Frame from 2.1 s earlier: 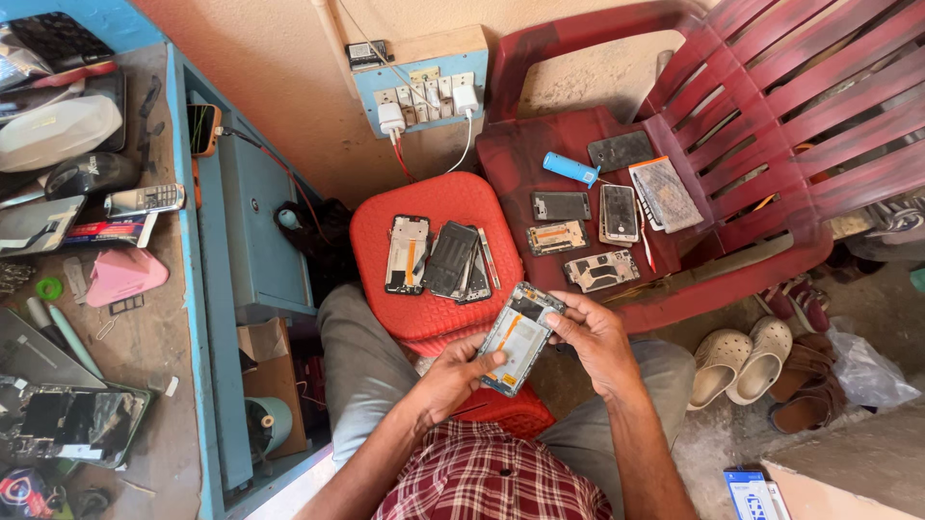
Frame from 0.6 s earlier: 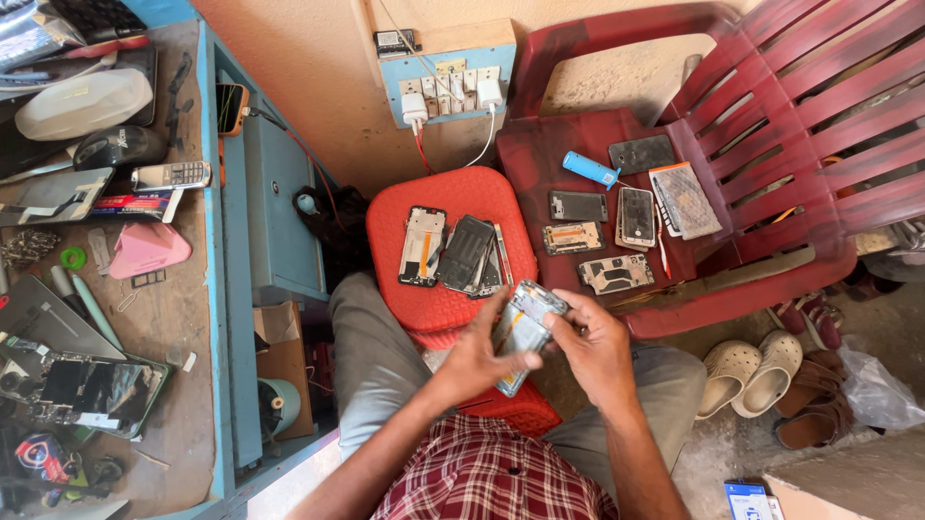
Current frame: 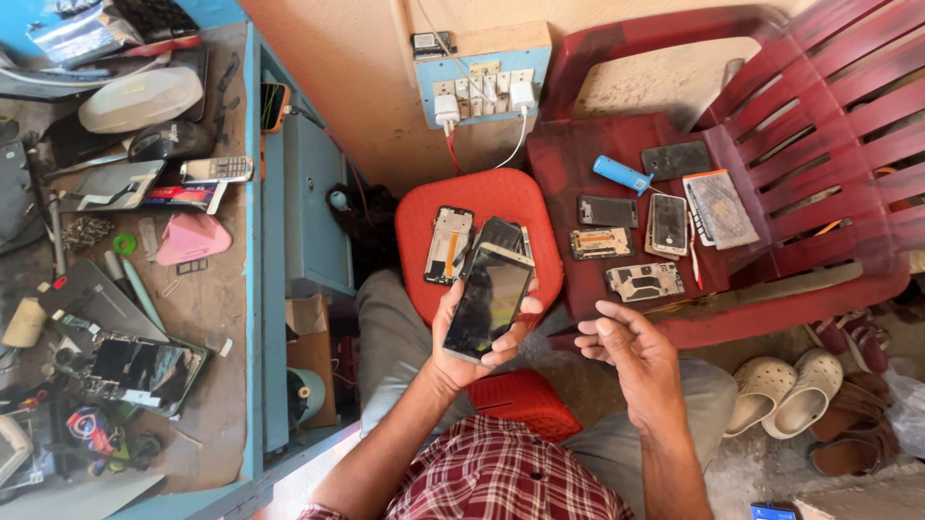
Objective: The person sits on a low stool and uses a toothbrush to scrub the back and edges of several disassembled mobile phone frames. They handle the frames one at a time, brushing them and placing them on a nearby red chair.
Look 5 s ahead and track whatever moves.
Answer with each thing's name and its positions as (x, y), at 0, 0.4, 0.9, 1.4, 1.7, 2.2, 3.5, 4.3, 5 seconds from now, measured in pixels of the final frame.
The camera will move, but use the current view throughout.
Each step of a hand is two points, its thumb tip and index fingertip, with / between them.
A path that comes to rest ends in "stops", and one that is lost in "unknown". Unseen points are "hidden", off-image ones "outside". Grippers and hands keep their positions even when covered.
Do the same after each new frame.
gold-edged phone frame with orange ribbon cable: (487, 303) (484, 301) (532, 320) (529, 319) (522, 324) stops
left hand: (454, 277)/(531, 279) (450, 272)/(527, 274) (540, 326)/(512, 275) (518, 312)/(525, 298) (515, 300)/(518, 303) (516, 301)/(516, 306) (509, 300)/(496, 272) (513, 318)/(514, 290) (514, 318)/(490, 262)
right hand: (607, 326)/(598, 306) (605, 326)/(598, 308) (543, 343)/(532, 332) (548, 337)/(533, 335) (541, 343)/(527, 339) stops

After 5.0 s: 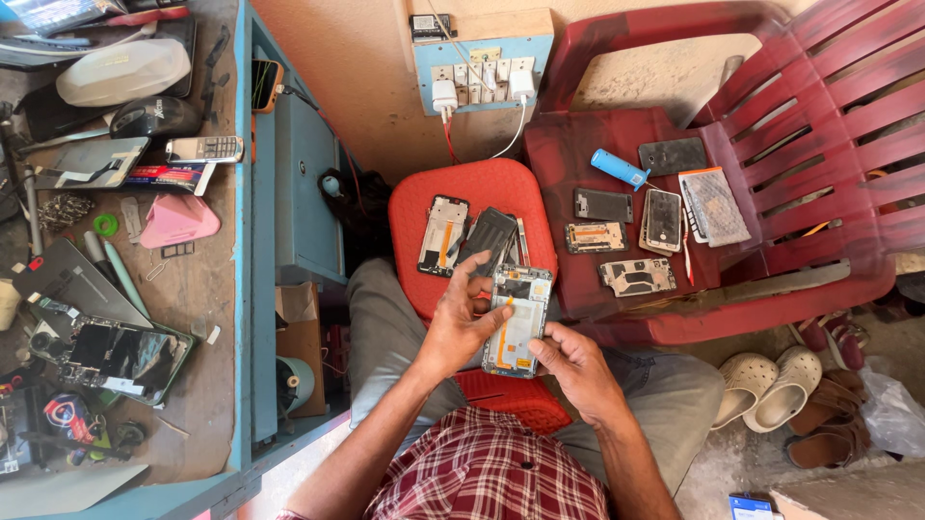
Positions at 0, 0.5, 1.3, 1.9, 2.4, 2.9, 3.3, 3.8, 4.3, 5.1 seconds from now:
gold-edged phone frame with orange ribbon cable: (516, 322) (494, 336) (478, 313) (492, 301) (486, 303) (498, 322) (498, 318) (479, 312) (470, 291) (454, 270)
red and white toothbrush: (685, 254) (685, 254) (685, 254) (690, 240) (720, 208) (581, 264) (555, 281) (562, 324) (545, 343) (515, 328)
left hand: (509, 311)/(485, 253) (489, 323)/(500, 298) (472, 301)/(501, 285) (483, 286)/(508, 262) (478, 286)/(498, 264) (494, 305)/(514, 278) (491, 302)/(510, 273) (473, 296)/(490, 262) (459, 282)/(472, 242) (446, 269)/(464, 219)
right hand: (535, 341)/(520, 334) (515, 354)/(501, 350) (687, 247)/(694, 249) (691, 278)/(695, 276) (732, 251)/(725, 240) (620, 278)/(604, 252) (605, 299)/(594, 273) (598, 329)/(586, 300) (572, 363)/(570, 334) (547, 357)/(542, 324)

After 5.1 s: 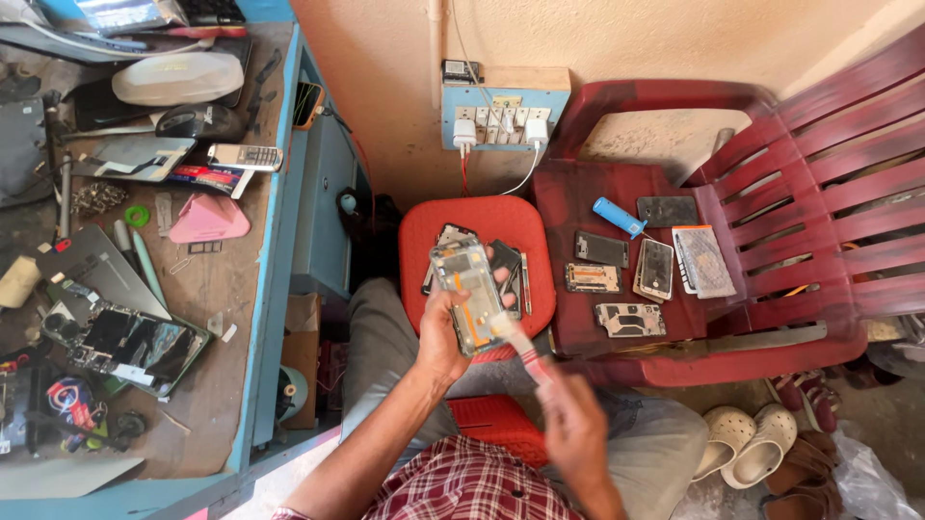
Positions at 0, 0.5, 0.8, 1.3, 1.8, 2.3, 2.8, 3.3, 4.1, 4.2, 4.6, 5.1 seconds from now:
gold-edged phone frame with orange ribbon cable: (471, 296) (498, 342) (504, 353) (501, 351) (503, 361) (509, 350) (508, 330) (495, 316) (469, 296) (463, 298) (533, 358) (601, 328)
red and white toothbrush: (528, 355) (547, 316) (541, 319) (563, 315) (558, 322) (582, 314) (527, 311) (531, 310) (500, 377) (534, 351) (565, 348) (638, 323)
left hand: (465, 294)/(485, 250) (475, 298)/(529, 305) (499, 340)/(528, 300) (484, 313)/(532, 317) (520, 346)/(513, 298) (522, 339)/(515, 297) (494, 298)/(527, 287) (454, 268)/(515, 275) (414, 253)/(472, 238) (406, 257)/(466, 240) (524, 304)/(516, 287) (586, 331)/(582, 315)
right hand: (550, 389)/(549, 356) (584, 346)/(572, 315) (584, 345)/(569, 314) (598, 345)/(588, 316) (593, 353)/(583, 324) (612, 350)/(609, 323) (541, 362)/(543, 337) (542, 356)/(546, 329) (529, 406)/(528, 385) (558, 391)/(555, 370) (528, 381)/(539, 360) (611, 350)/(610, 346)

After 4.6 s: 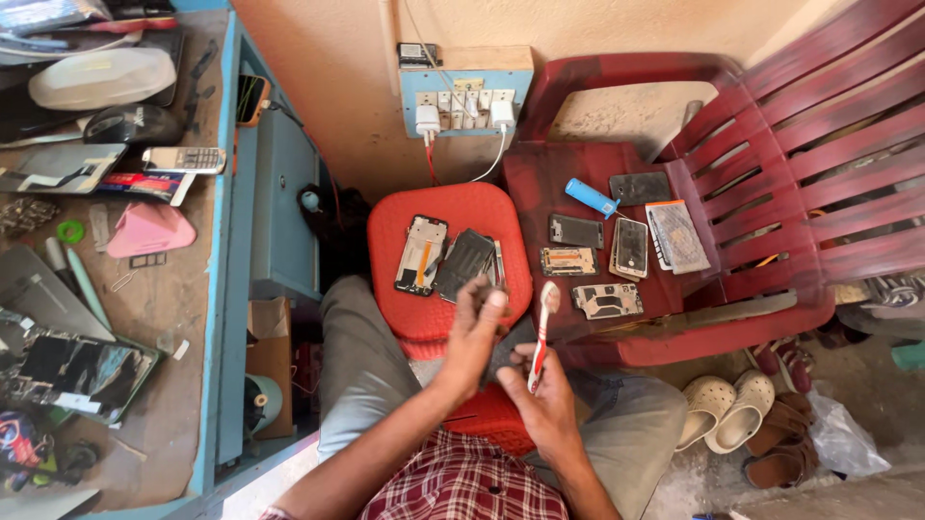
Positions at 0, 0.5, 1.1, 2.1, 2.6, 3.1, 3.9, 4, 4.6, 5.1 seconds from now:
gold-edged phone frame with orange ribbon cable: (509, 351) (576, 315) (579, 262) (590, 257) (595, 253) (596, 250) (585, 247) stops
red and white toothbrush: (542, 338) (614, 306) (650, 418) (636, 425) (634, 427) (635, 426) (640, 412) stops
black phone back cover: (464, 263) (464, 263) (464, 263) (464, 263) (464, 263) (464, 263) (478, 258) (477, 259) (486, 246) (516, 229)
left hand: (496, 297)/(489, 279) (563, 318)/(559, 301) (566, 250)/(576, 238) (577, 283)/(569, 248) (575, 279)/(573, 239) (578, 274)/(578, 239) (483, 295)/(454, 244) (480, 289)/(454, 242) (461, 244)/(493, 248) (491, 227)/(519, 233)
right hand: (506, 374)/(516, 352) (588, 335)/(587, 331) (640, 436)/(643, 430) (623, 437)/(626, 431) (622, 439)/(624, 432) (622, 435)/(624, 430) (628, 426)/(629, 420) stops

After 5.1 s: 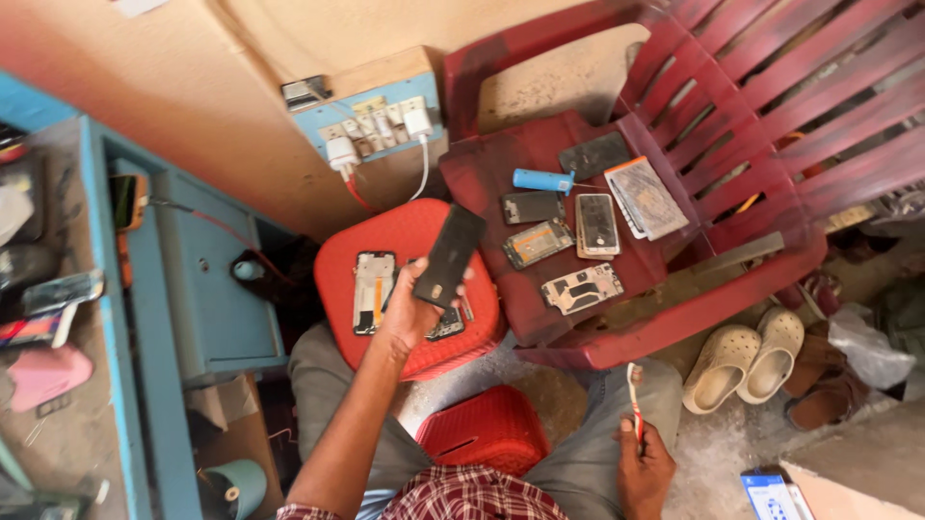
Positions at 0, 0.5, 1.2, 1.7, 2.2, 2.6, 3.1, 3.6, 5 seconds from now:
red and white toothbrush: (636, 406) (644, 407) (595, 390) (559, 399) (581, 392) (601, 401) (601, 399) (601, 399) (601, 425)
black phone back cover: (448, 254) (433, 287) (542, 408) (502, 409) (520, 388) (537, 391) (543, 392) (543, 390) (549, 416)
small dark phone frame: hidden hidden (422, 299) (422, 299) (422, 296) (429, 288) (415, 280) (414, 276) (506, 210)
left hand: (421, 258)/(456, 255) (431, 317)/(407, 271) (509, 431)/(523, 368) (474, 366)/(477, 355) (438, 316)/(405, 289) (440, 302)/(403, 270) (399, 285)/(418, 270) (391, 281)/(414, 266) (500, 212)/(495, 208)
right hand: (627, 423)/(625, 417) (635, 419)/(624, 430) (570, 404)/(565, 395) (540, 424)/(535, 423) (560, 417)/(557, 415) (577, 425)/(572, 421) (579, 422)/(575, 416) (579, 420)/(576, 416) (590, 440)/(588, 437)

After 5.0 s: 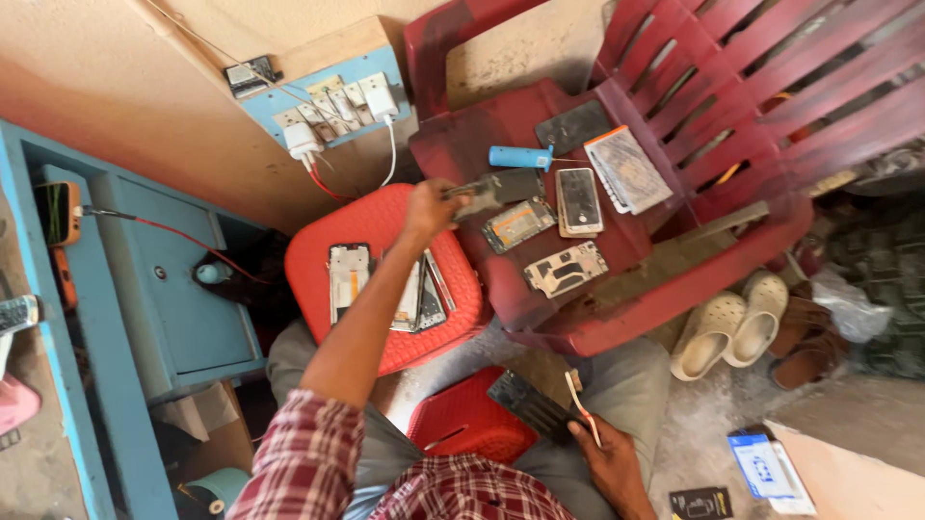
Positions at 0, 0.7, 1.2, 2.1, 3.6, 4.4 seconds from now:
red and white toothbrush: (584, 410) (584, 409) (589, 406) (592, 408) (445, 289) (453, 342)
black phone back cover: (532, 406) (534, 396) (534, 402) (538, 414) (407, 298) (383, 300)
small dark phone frame: (474, 196) (507, 186) stops
silver-backed phone display frame: (408, 296) (408, 296) (408, 296) (401, 292) (286, 376) (403, 374)
left hand: (467, 199)/(461, 196) (481, 182)/(478, 174) (383, 272)/(374, 263) (406, 304)/(403, 295) (252, 364)/(333, 345) (413, 378)/(400, 349)
right hand: (573, 427)/(572, 424) (575, 423)/(574, 419) (576, 424)/(573, 419) (580, 431)/(579, 422) (431, 320)/(436, 309) (437, 380)/(436, 377)

